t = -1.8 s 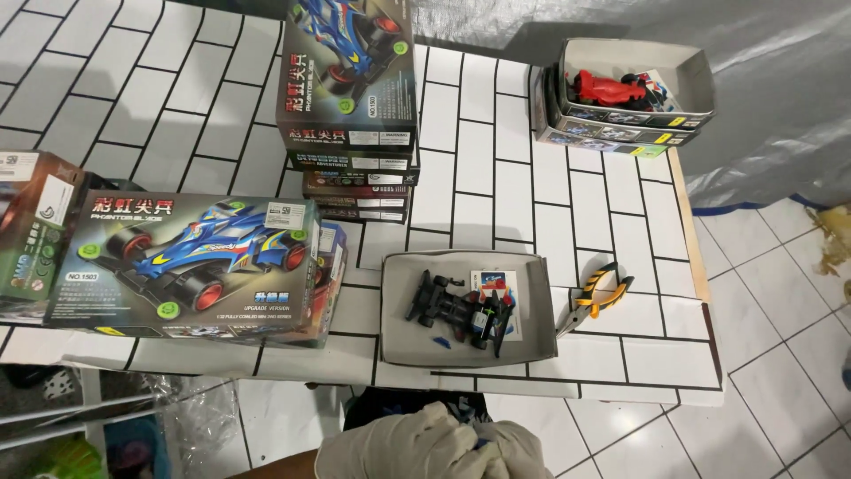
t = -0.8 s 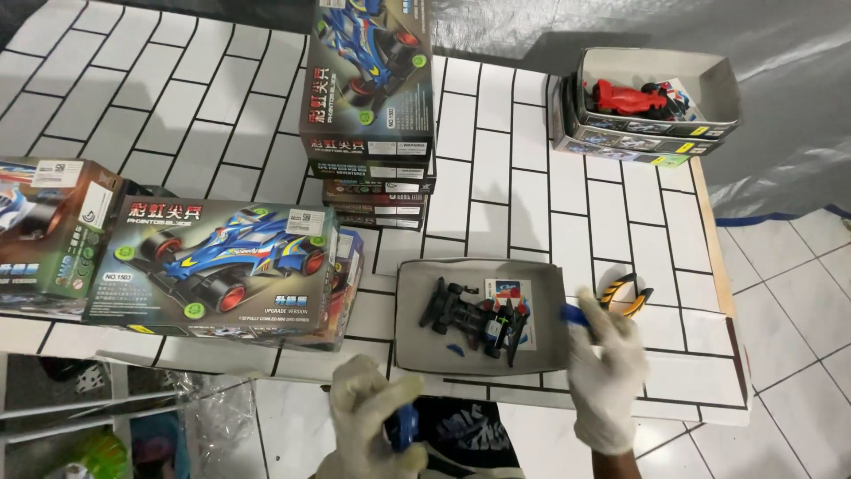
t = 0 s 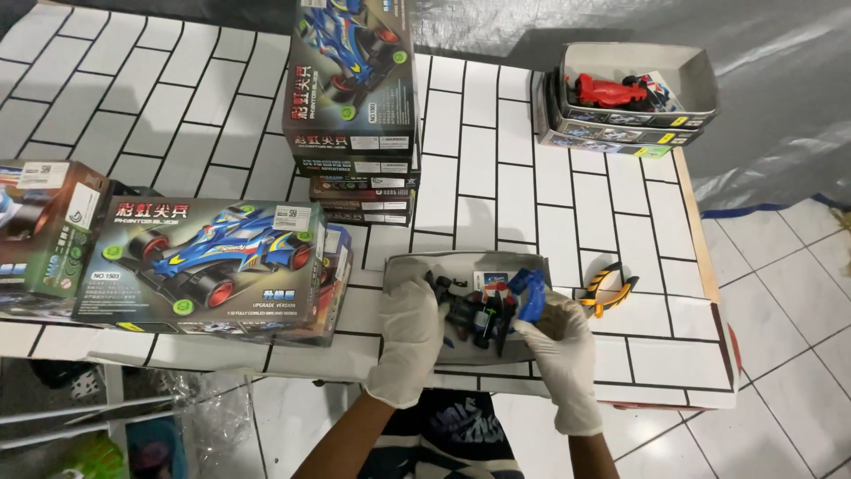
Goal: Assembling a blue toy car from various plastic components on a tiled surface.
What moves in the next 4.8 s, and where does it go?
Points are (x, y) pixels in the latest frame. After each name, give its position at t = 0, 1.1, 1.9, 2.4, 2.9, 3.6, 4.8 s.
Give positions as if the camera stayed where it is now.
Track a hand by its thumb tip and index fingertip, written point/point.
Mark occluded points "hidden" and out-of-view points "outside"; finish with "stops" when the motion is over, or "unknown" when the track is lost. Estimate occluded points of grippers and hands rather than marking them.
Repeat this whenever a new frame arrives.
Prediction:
blue car body shell: (528, 294) (496, 294) stops
black car chassis: (472, 315) (434, 313) (436, 289) (443, 294) (449, 286) stops
left hand: (439, 311)/(410, 282) (416, 302)/(419, 333) (428, 341)/(421, 326) (439, 331)/(435, 299) (442, 300)/(443, 288) (446, 301)/(444, 282) (437, 308)/(441, 286)
right hand: (517, 324)/(540, 301) (437, 320)/(447, 331) (428, 330)/(435, 315) (455, 342)/(451, 328) (445, 332)/(435, 315) (430, 338)/(439, 320) (436, 333)/(437, 320)

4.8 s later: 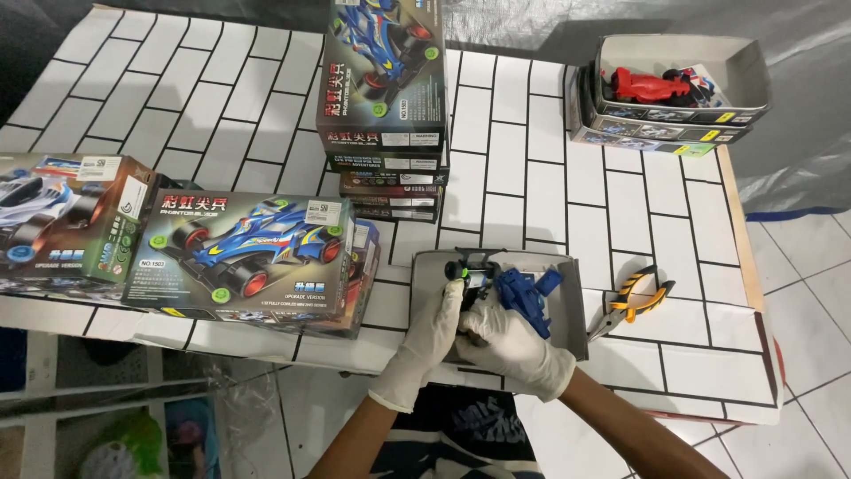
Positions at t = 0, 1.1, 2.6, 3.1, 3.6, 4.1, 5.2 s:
black car chassis: (472, 285) (425, 284) (463, 308) (461, 299) stops
black wheel with metal axle: hidden hidden (433, 338) (443, 342) hidden hidden (429, 319)
left hand: (456, 309)/(460, 287) (419, 310)/(421, 299) (446, 331)/(447, 323) (467, 323)/(472, 323) (471, 320)/(461, 325) (483, 330)/(488, 336) (532, 326)/(536, 316)
right hand: (454, 333)/(455, 321) (494, 305)/(485, 296) (522, 325)/(518, 317) (510, 335)/(508, 324) (488, 329)/(492, 312) (489, 333)/(496, 319) (525, 336)/(536, 323)

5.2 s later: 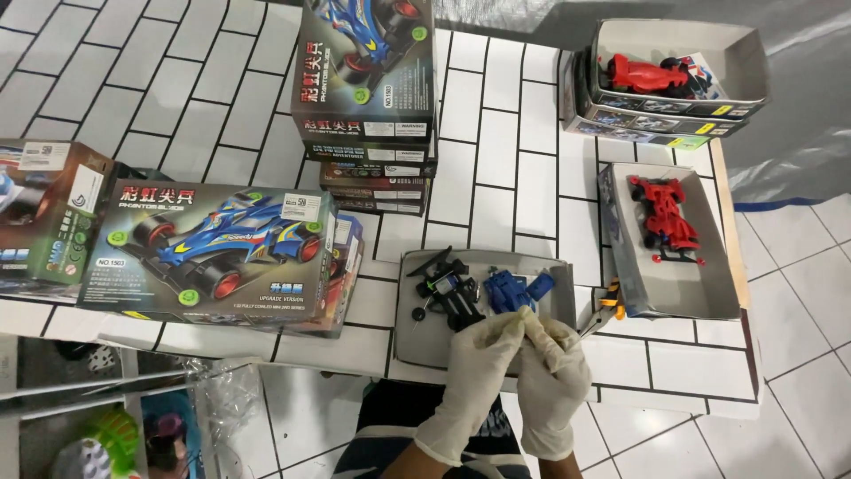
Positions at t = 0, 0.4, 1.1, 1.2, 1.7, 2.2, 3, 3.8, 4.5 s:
black car chassis: (452, 293) (452, 293) (452, 293) (452, 293) (449, 297) (475, 323) (478, 307) (426, 310) (504, 352)
left hand: (524, 323)/(528, 312) (532, 325)/(535, 326) (523, 313)/(524, 323) (525, 314)/(532, 321) (459, 325)/(426, 297) (456, 294)/(461, 292) (468, 306)/(459, 283) (434, 289)/(430, 285) (464, 321)/(481, 310)
right hand: (516, 332)/(528, 319) (529, 324)/(542, 318) (526, 327)/(536, 318) (533, 324)/(543, 314) (483, 278)/(478, 258) (476, 312)/(478, 278) (487, 304)/(489, 280) (608, 297)/(609, 294) (489, 310)/(490, 304)

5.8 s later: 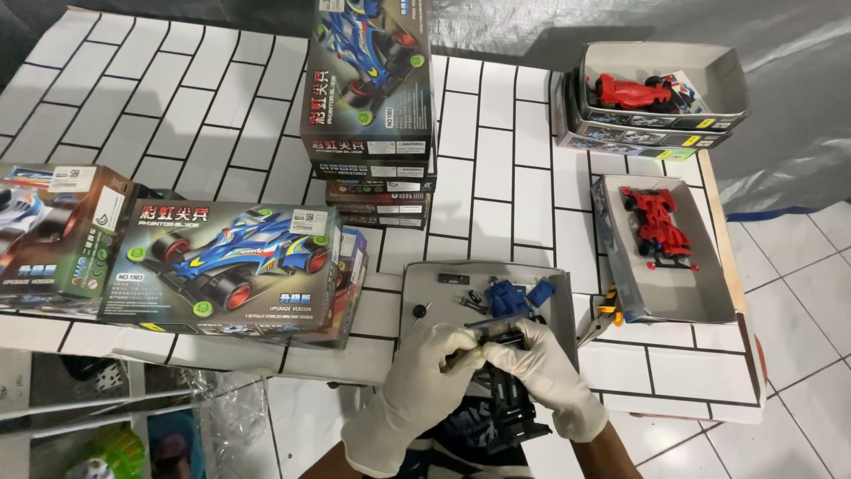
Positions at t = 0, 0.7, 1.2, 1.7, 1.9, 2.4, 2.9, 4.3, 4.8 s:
black car chassis: (505, 379) (491, 298) (501, 316) (466, 306) (466, 306) (466, 306) (466, 306) (474, 307) (459, 325)
left hand: (485, 349)/(471, 361) (438, 337)/(441, 333) (445, 320)/(446, 314) (472, 318)/(481, 334) (462, 325)/(469, 326) (456, 321)/(463, 327) (419, 321)/(435, 298) (470, 347)/(429, 301) (447, 308)/(442, 315)
right hand: (489, 349)/(478, 340) (479, 314)/(492, 293) (470, 294)/(480, 289) (497, 327)/(478, 307) (458, 336)/(461, 315) (458, 324)/(462, 309) (464, 324)/(450, 310) (492, 329)/(509, 301) (481, 322)/(486, 297)

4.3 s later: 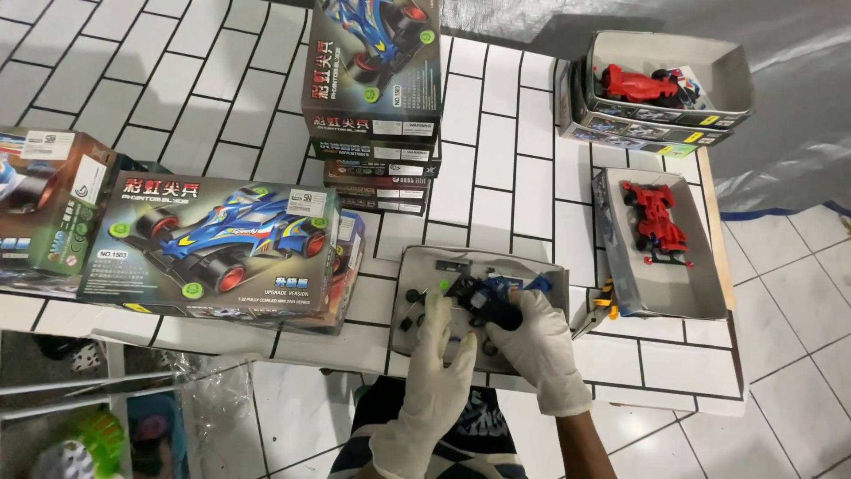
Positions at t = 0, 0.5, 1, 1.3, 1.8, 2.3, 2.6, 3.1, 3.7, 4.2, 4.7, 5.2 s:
black car chassis: (484, 303) (474, 320) (479, 346) (474, 339) (474, 340) (476, 328) (477, 318) (475, 311) (464, 319) (458, 320) (455, 306) (478, 321)
left hand: (472, 342)/(430, 294) (447, 301)/(443, 309) (460, 306)/(453, 244) (465, 305)/(467, 258) (473, 311)/(439, 275) (464, 308)/(447, 283) (472, 300)/(459, 295) (483, 296)/(471, 283) (458, 306)/(448, 322) (456, 303)/(447, 296) (457, 310)/(448, 317) (460, 305)/(462, 273)
right hand: (491, 324)/(509, 296) (482, 317)/(488, 292) (471, 317)/(465, 296) (472, 316)/(468, 298) (492, 311)/(491, 299) (504, 317)/(491, 295) (494, 299)/(493, 293) (490, 310)/(489, 299) (478, 308)/(485, 302) (512, 295)/(505, 285) (465, 315)/(468, 312) (567, 305)/(554, 283)

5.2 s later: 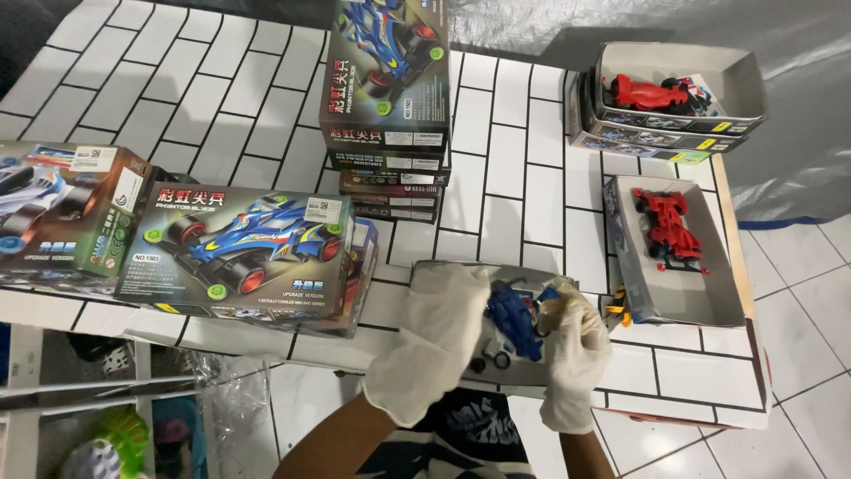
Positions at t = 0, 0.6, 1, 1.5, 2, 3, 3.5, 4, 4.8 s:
black car chassis: (487, 323) (503, 330) (470, 314) (470, 314) (470, 314) (470, 314) hidden hidden hidden
gray cardboard box tray: (493, 323) (493, 323) (494, 324) (493, 327) (500, 320) (496, 378) hidden hidden hidden
Mars Adventurer box lid: hidden hidden hidden hidden hidden (513, 230) (497, 310) (493, 314) (497, 325)
left hand: (469, 308)/(472, 278) (501, 303)/(493, 254) (467, 338)/(429, 273) (467, 385)/(411, 295) (462, 378)/(404, 297) (386, 353)/(389, 329) (401, 327)/(399, 292) (422, 342)/(410, 308) (431, 356)/(400, 305)
right hand: (576, 309)/(563, 287) (605, 309)/(601, 322) (566, 335)/(581, 312) (566, 330)/(570, 328) (592, 318)/(586, 279) (591, 257)/(603, 224) (567, 352)/(575, 307) (572, 354)/(576, 331) (565, 355)/(580, 338)

